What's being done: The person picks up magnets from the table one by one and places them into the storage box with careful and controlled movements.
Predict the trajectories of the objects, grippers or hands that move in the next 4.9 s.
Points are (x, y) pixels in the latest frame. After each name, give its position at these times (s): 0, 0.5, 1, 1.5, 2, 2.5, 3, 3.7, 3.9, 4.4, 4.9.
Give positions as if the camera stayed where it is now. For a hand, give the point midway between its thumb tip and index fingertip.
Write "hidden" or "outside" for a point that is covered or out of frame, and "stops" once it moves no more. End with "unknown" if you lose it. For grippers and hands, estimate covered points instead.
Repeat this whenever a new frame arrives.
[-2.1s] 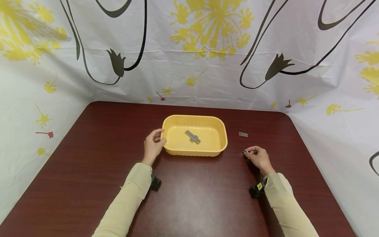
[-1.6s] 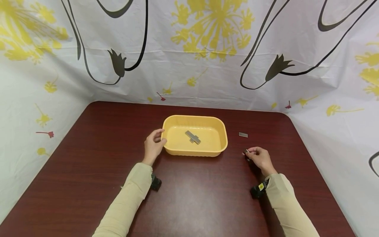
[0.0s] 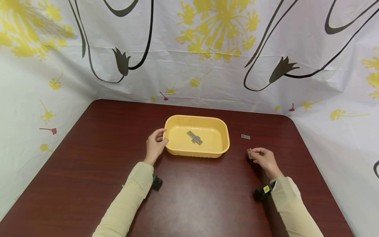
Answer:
small gray rectangular magnet: (250, 153) (247, 151) (245, 149) (240, 146) (238, 144) (233, 143) (227, 143) (219, 141) (217, 139) (212, 136) (208, 134)
right hand: (254, 152) (251, 150) (249, 147) (245, 144) (242, 143) (237, 142) (230, 142) (223, 140) (221, 139) (216, 136) (212, 134)

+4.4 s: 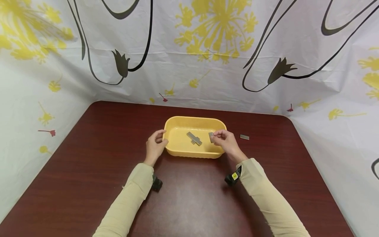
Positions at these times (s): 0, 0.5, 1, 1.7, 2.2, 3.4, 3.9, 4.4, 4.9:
small gray rectangular magnet: (211, 137) (208, 135) (205, 133) (205, 132) (205, 132) hidden hidden hidden hidden
right hand: (216, 137) (212, 134) (209, 132) (209, 130) (208, 130) (210, 129) (212, 125) (215, 122) (222, 123)

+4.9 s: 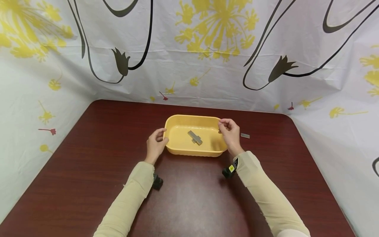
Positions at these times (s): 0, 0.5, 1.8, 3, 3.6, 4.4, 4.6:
right hand: (222, 122) (228, 124) (248, 131) (253, 135) stops

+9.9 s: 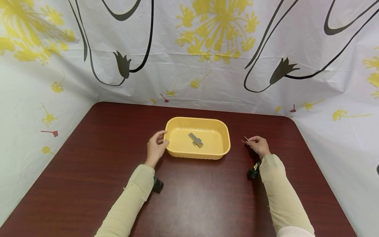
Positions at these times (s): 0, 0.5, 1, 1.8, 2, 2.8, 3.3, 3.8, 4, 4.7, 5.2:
small gray rectangular magnet: (247, 140) (247, 139) (248, 140) (244, 141) (242, 140) (232, 137) (230, 136) (227, 134) (224, 133) (212, 132) (207, 132)
right hand: (251, 142) (251, 142) (252, 143) (248, 144) (246, 143) (236, 139) (234, 138) (230, 137) (228, 135) (216, 134) (211, 134)

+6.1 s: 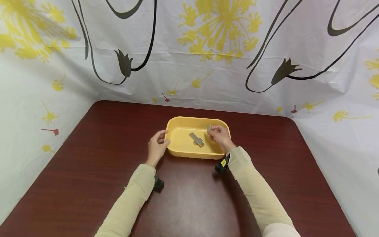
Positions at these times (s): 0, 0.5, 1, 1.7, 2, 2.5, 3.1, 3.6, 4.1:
small gray rectangular magnet: (209, 130) (209, 130) (209, 130) (210, 131) (201, 133) stops

